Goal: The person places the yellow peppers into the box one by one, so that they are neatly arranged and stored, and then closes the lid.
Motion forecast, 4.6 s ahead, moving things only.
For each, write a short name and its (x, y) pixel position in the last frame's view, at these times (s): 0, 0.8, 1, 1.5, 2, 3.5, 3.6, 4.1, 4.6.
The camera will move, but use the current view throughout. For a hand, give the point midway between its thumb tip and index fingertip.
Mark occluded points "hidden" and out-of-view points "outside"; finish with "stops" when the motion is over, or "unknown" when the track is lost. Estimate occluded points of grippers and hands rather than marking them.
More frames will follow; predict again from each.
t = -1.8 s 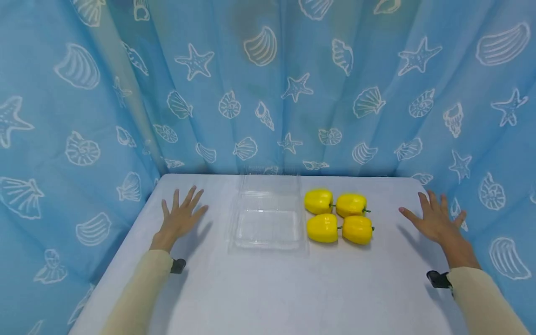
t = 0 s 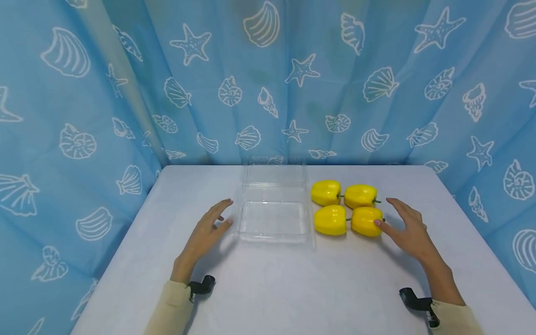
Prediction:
yellow bell pepper: (367, 221) (367, 221) (367, 221) (371, 221) (375, 215) (364, 206) (363, 205) (356, 203) (342, 198)
right hand: (381, 207) (375, 213) (373, 215) (375, 216) (380, 209) (369, 201) unknown

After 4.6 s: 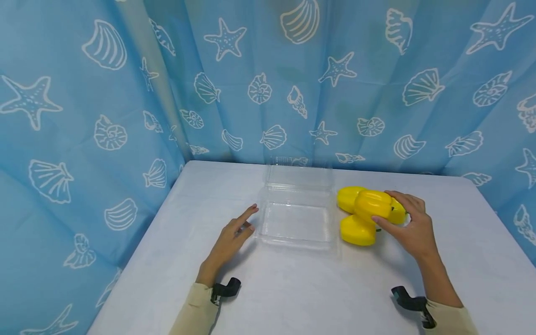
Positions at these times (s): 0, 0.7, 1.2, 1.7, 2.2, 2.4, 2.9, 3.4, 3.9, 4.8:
yellow bell pepper: (373, 207) (359, 204) (349, 203) (337, 203) (324, 201) (321, 201) (313, 202) (303, 201) (300, 200) (289, 202)
right hand: (379, 202) (365, 200) (354, 199) (342, 198) (331, 198) (328, 197) (319, 197) (310, 196) (306, 196) (294, 196)

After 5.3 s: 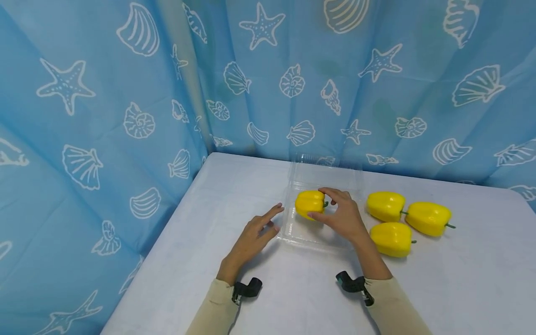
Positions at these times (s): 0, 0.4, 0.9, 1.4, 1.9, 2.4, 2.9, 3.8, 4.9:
right hand: (315, 199) (312, 201) (309, 200) (311, 200) (327, 198) (338, 200) (350, 205) (367, 211) (388, 219)

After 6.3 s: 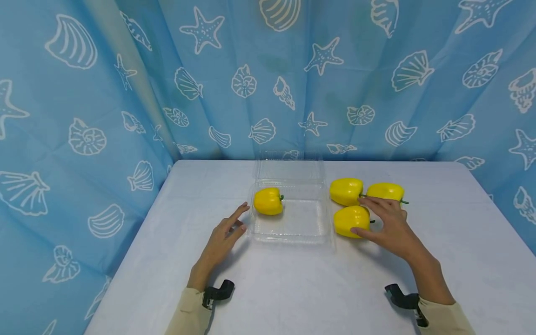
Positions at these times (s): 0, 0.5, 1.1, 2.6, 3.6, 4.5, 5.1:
yellow bell pepper: (352, 221) (352, 221) (359, 217) (346, 206) (337, 202) (320, 198) (313, 197)
right hand: (356, 214) (356, 216) (362, 212) (353, 200) (343, 196) (326, 193) (319, 192)

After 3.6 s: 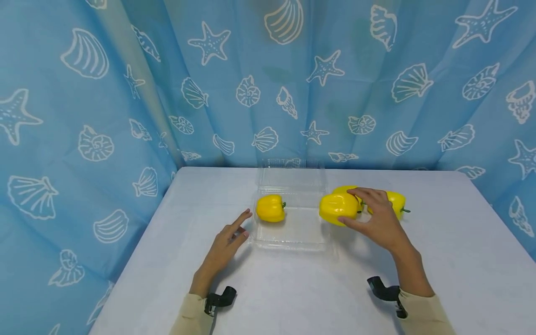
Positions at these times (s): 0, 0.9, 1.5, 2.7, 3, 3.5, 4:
yellow bell pepper: (338, 208) (323, 205) (316, 203) (305, 203) (305, 203) (304, 206) (304, 208)
right hand: (344, 203) (328, 200) (321, 199) (310, 198) (310, 198) (309, 201) (309, 203)

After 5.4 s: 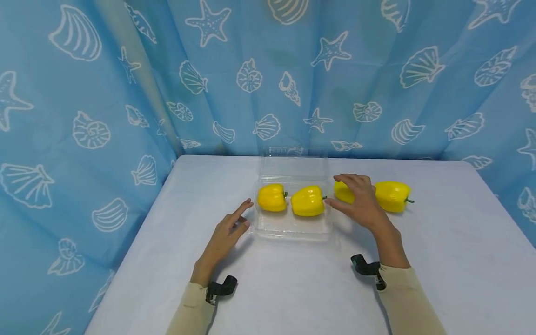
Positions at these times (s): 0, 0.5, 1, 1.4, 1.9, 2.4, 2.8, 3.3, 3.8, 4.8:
right hand: (331, 188) (343, 188) (355, 186) (365, 185) (374, 184) (382, 183) (387, 183) (392, 185) (394, 187) (403, 188)

